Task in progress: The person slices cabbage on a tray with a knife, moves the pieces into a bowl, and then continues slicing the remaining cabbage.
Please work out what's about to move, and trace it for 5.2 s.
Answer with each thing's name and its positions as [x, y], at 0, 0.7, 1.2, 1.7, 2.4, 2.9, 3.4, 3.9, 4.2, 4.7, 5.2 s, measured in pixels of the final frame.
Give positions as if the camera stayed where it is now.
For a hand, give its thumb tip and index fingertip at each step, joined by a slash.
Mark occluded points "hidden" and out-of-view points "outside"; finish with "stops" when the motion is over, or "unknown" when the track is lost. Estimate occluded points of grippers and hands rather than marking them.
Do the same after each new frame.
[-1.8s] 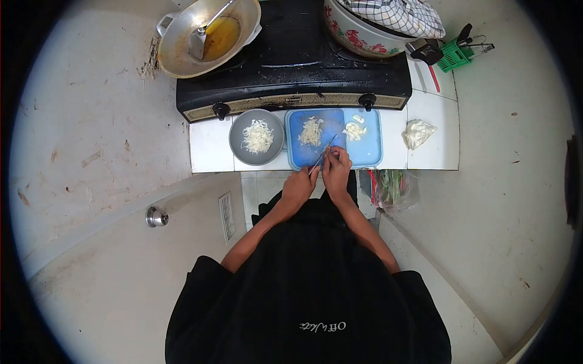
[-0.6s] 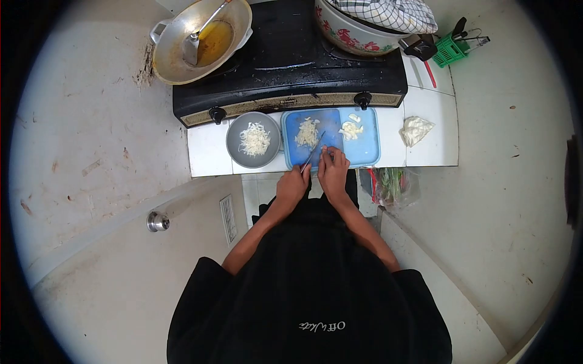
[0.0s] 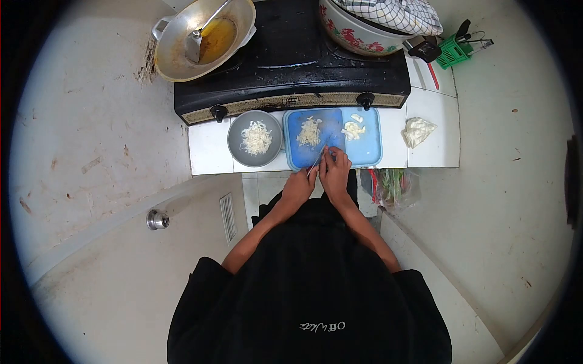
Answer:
small kitchen knife: [320, 157] [316, 160] [320, 158] [313, 142] [307, 149] [307, 144] [310, 150] [311, 146] [311, 146] [311, 144] [312, 149]
small pale cabbage piece: [358, 117] [358, 117] [358, 117] [358, 117] [359, 118] [333, 139] [322, 137] stops
left hand: [316, 169]/[307, 174] [313, 169]/[305, 175] [317, 171]/[306, 177] [310, 157]/[298, 161] [307, 156]/[297, 162] [303, 155]/[294, 161] [308, 160]/[299, 166] [307, 161]/[294, 169] [308, 161]/[297, 170] [307, 158]/[297, 164] [310, 162]/[298, 169]
right hand: [323, 158]/[326, 148] [322, 159]/[326, 147] [323, 159]/[326, 148] [327, 155]/[328, 148] [359, 123]/[360, 114] [338, 142]/[337, 136] [325, 143]/[324, 138] stops

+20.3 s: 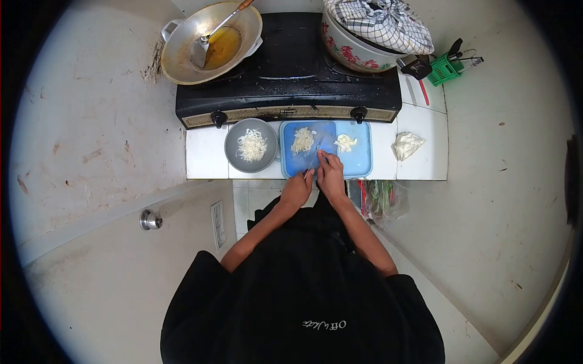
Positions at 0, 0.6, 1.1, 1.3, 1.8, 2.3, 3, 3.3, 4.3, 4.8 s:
right hand: [321, 168]/[319, 152] [323, 169]/[321, 153] [323, 168]/[321, 154] [323, 168]/[321, 153] [325, 166]/[321, 153] [324, 168]/[321, 153] [324, 170]/[321, 155] [324, 169]/[324, 148] [323, 167]/[327, 146] [324, 165]/[329, 146]

